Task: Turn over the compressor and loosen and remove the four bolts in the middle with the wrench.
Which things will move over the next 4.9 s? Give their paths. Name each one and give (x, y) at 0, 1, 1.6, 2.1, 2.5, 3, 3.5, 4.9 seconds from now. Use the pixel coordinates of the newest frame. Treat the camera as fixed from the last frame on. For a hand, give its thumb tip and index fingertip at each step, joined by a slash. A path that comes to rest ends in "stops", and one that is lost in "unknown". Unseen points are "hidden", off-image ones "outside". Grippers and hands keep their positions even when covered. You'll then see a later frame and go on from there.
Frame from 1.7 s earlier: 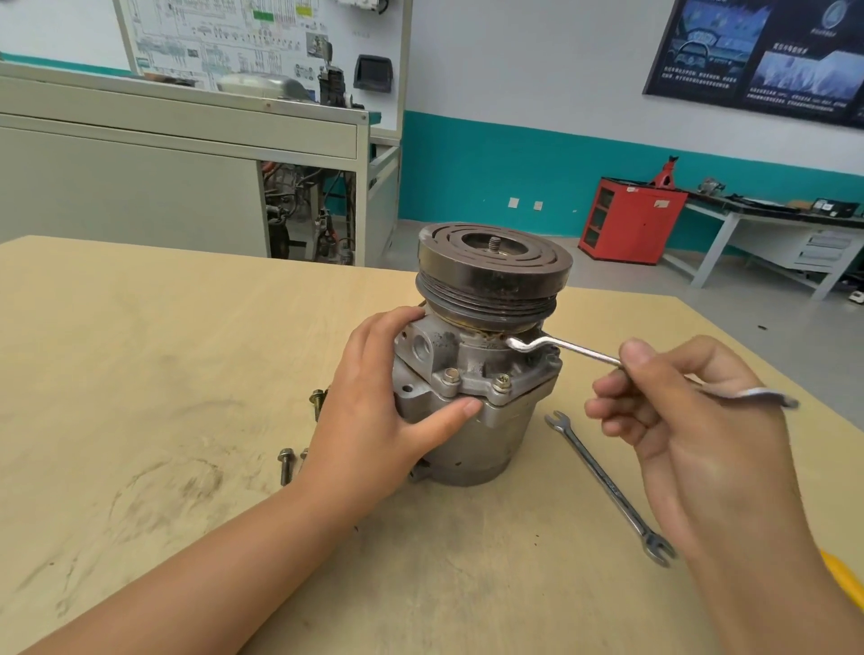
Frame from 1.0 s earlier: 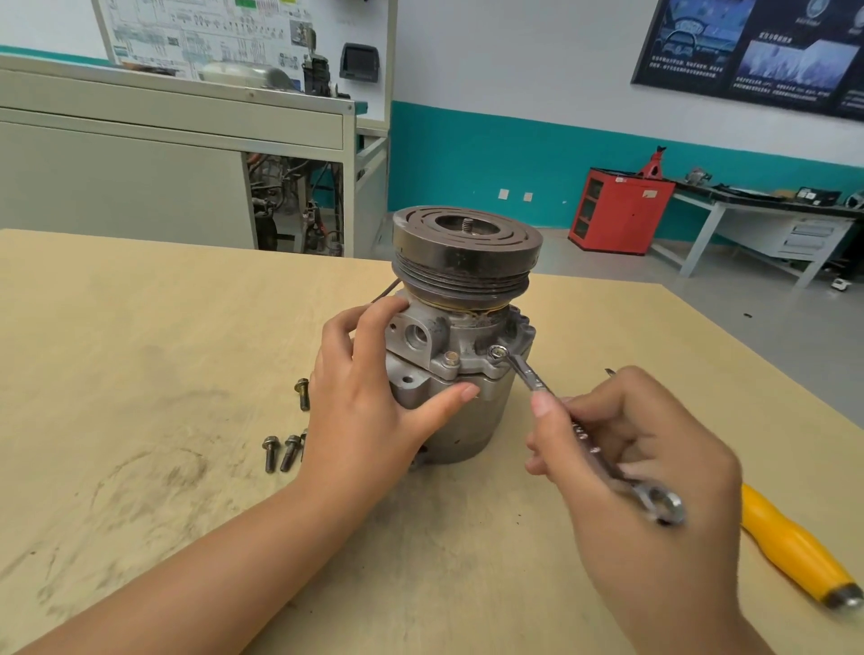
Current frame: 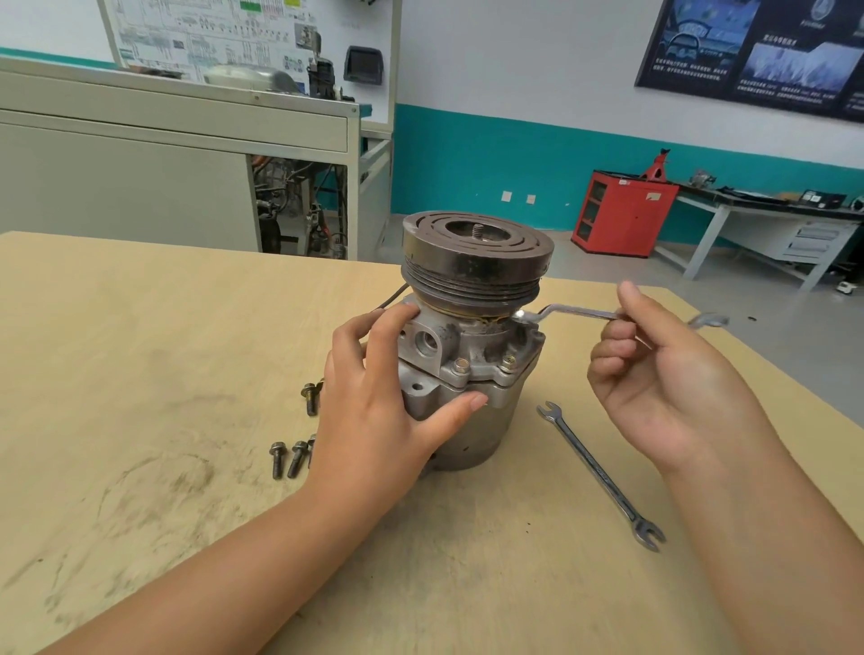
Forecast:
silver offset ring wrench: (617, 316) (613, 412) (610, 342) (646, 388) (598, 430) (604, 364) (620, 416) (630, 402)
left hand: (487, 400)/(422, 302) (483, 399)/(420, 300) (478, 406)/(421, 299) stops
right hand: (616, 283)/(622, 306) (614, 377)/(574, 382) (557, 333)/(551, 338) (539, 332)/(547, 348) (524, 356)/(532, 384) (565, 326)/(547, 340) (530, 341)/(541, 381) (555, 331)/(541, 375)

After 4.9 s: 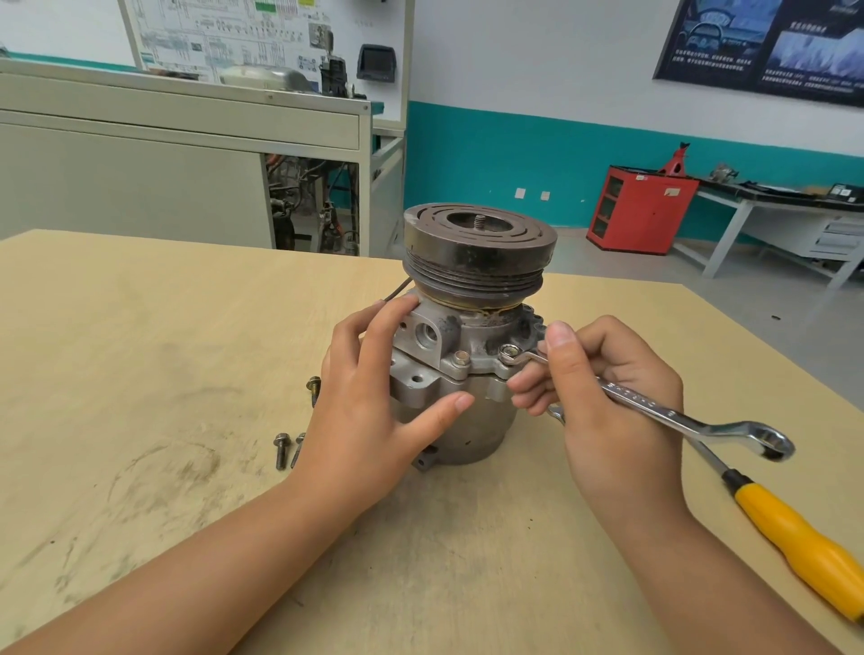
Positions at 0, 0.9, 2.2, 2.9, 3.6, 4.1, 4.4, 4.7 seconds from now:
silver offset ring wrench: (630, 396) (645, 380) (636, 392) (615, 337) (629, 396) (614, 340) (649, 350) (637, 389)
right hand: (554, 322)/(540, 368) (569, 303)/(549, 354) (566, 306)/(537, 354) (556, 301)/(540, 330) (542, 324)/(549, 363) (549, 304)/(558, 337) (583, 286)/(573, 337) (559, 314)/(553, 365)

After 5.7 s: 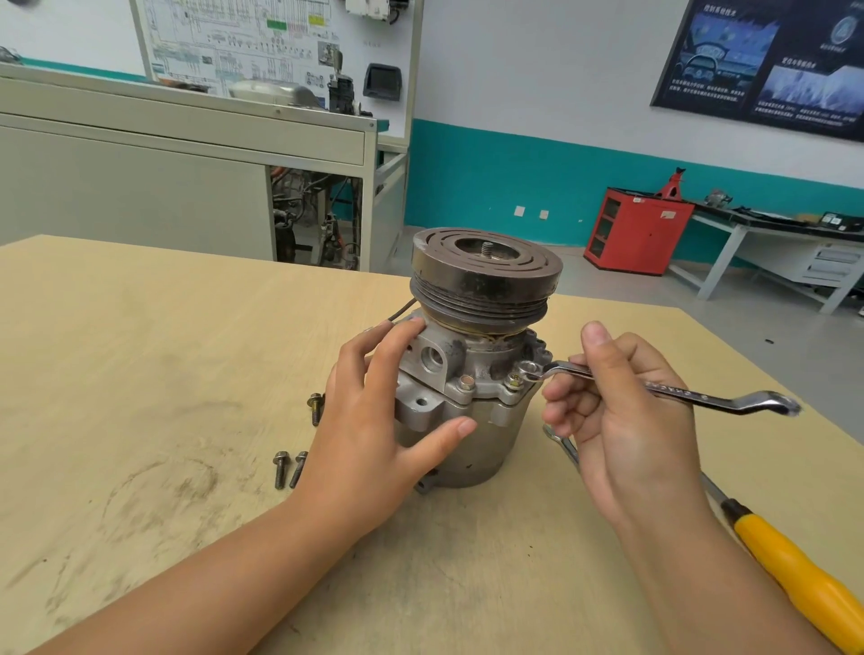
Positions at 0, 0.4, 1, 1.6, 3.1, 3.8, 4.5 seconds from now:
silver offset ring wrench: (648, 386) (636, 419) (625, 362) (637, 393) (595, 345) (617, 442) (658, 336)
right hand: (594, 328)/(580, 368) (564, 349)/(563, 398) (575, 311)/(568, 351) (562, 334)/(574, 388) (546, 312)/(564, 348) (535, 399)/(541, 388) (612, 323)/(598, 326)

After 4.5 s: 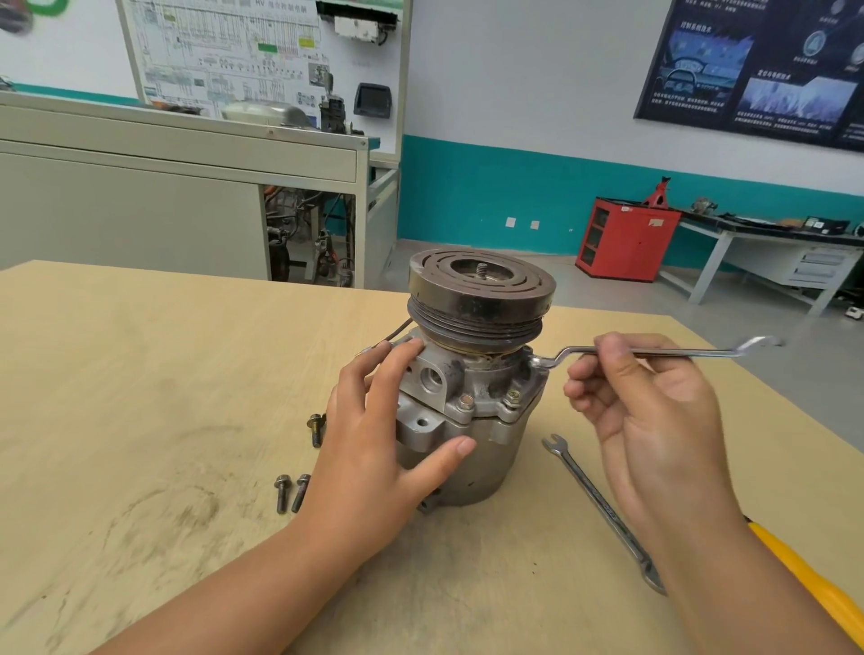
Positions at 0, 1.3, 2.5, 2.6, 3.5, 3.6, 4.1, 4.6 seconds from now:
silver offset ring wrench: (652, 352) (606, 371) (588, 373) (586, 376) (626, 398) (600, 378) (649, 412) (619, 447)
right hand: (606, 340)/(594, 343) (591, 360)/(565, 362) (573, 365)/(548, 375) (570, 363)/(548, 370) (590, 367)/(560, 385) (580, 364)/(552, 377) (579, 371)/(572, 381) (553, 392)/(547, 408)

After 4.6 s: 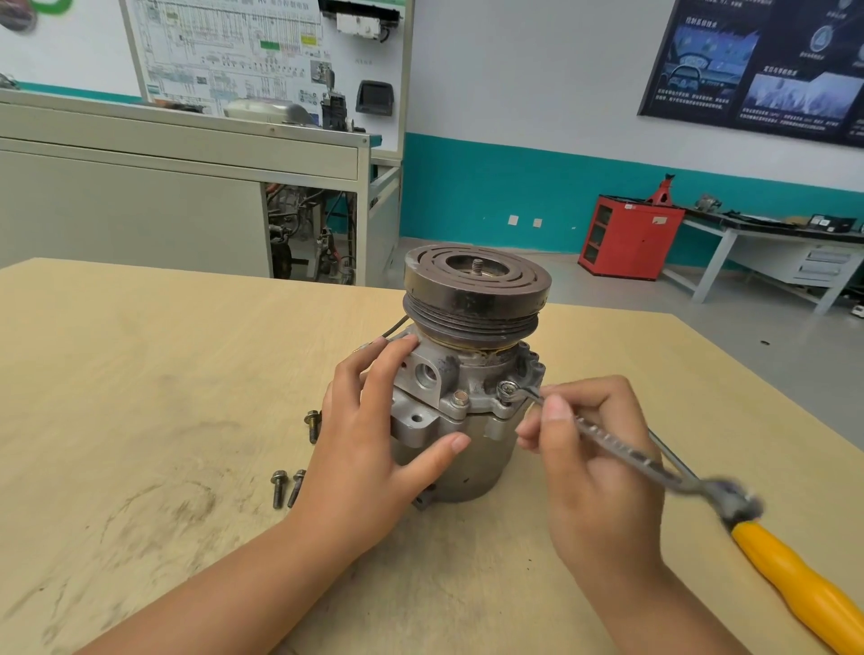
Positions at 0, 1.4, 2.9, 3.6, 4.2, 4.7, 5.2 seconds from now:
silver offset ring wrench: (612, 443) (590, 371) (592, 374) (602, 453) (584, 368) (632, 405) (623, 392)
right hand: (546, 388)/(540, 404) (566, 363)/(545, 365) (575, 358)/(562, 362) (554, 403)/(536, 401) (570, 359)/(539, 374) (579, 367)/(559, 383) (574, 366)/(555, 384)

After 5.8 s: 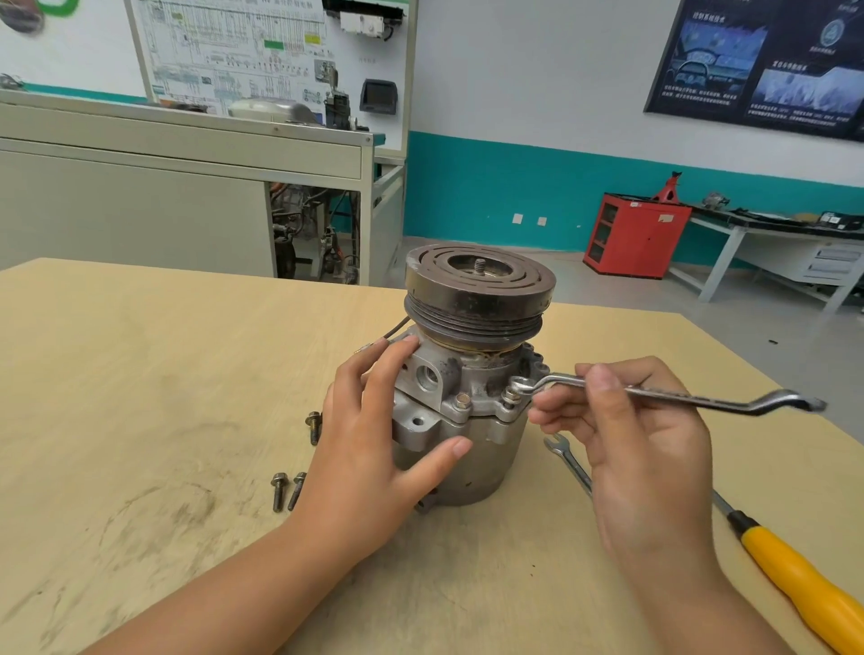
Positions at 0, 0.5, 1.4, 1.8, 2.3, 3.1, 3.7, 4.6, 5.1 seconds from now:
silver offset ring wrench: (651, 394) (623, 452) (653, 409) (628, 443) (591, 370) (635, 431) (641, 384) (634, 418) (645, 368)
right hand: (590, 357)/(576, 375) (559, 392)/(542, 406) (578, 363)/(571, 384) (564, 386)/(549, 403) (571, 352)/(551, 361) (585, 384)/(556, 394) (604, 355)/(575, 364) (575, 368)/(555, 393) (609, 348)/(574, 351)

